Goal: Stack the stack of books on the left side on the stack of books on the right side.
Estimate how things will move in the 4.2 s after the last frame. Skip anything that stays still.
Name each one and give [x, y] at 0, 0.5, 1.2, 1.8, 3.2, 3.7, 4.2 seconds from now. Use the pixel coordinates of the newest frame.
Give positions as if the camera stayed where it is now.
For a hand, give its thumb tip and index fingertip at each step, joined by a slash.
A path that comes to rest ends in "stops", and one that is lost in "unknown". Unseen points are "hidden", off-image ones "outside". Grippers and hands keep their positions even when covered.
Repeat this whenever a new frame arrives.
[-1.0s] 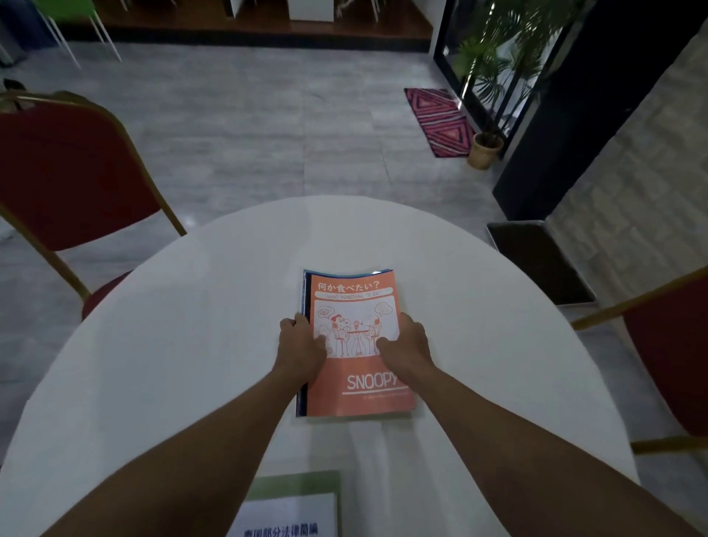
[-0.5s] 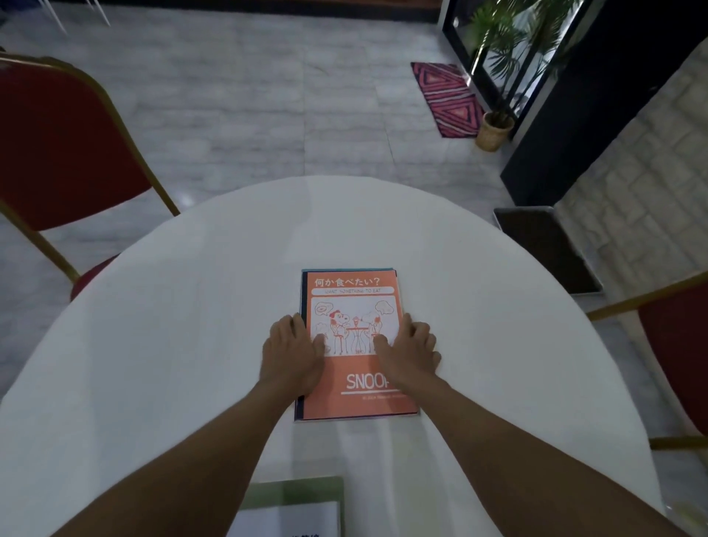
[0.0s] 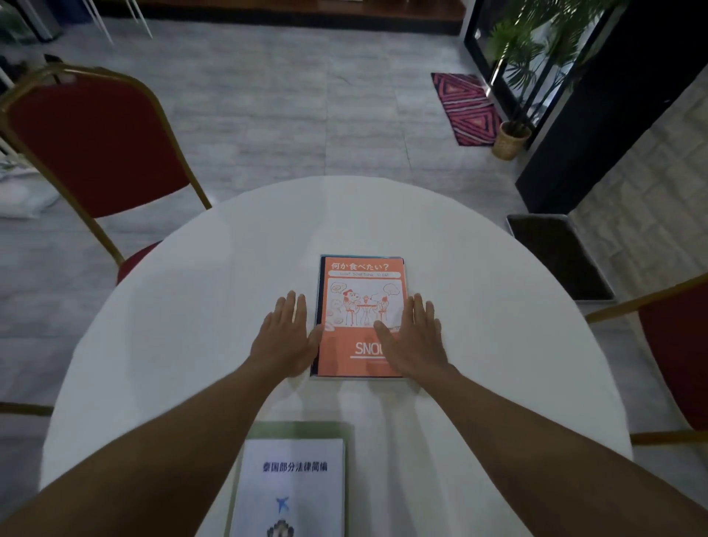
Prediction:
book stack with blue and white cover: [290, 500] [290, 500] [299, 465] [320, 407] [366, 323] stops
left hand: [320, 323]/[299, 294] [283, 425]/[251, 396] [253, 496]/[229, 498] [280, 435]/[273, 445] [339, 289]/[332, 267] [340, 299]/[329, 275] [339, 307]/[326, 285]
right hand: [379, 321]/[414, 296] [345, 410]/[383, 371] [311, 523]/[342, 490] [338, 444]/[369, 415] [387, 301]/[414, 285] [388, 296]/[411, 281] [391, 296]/[406, 285]

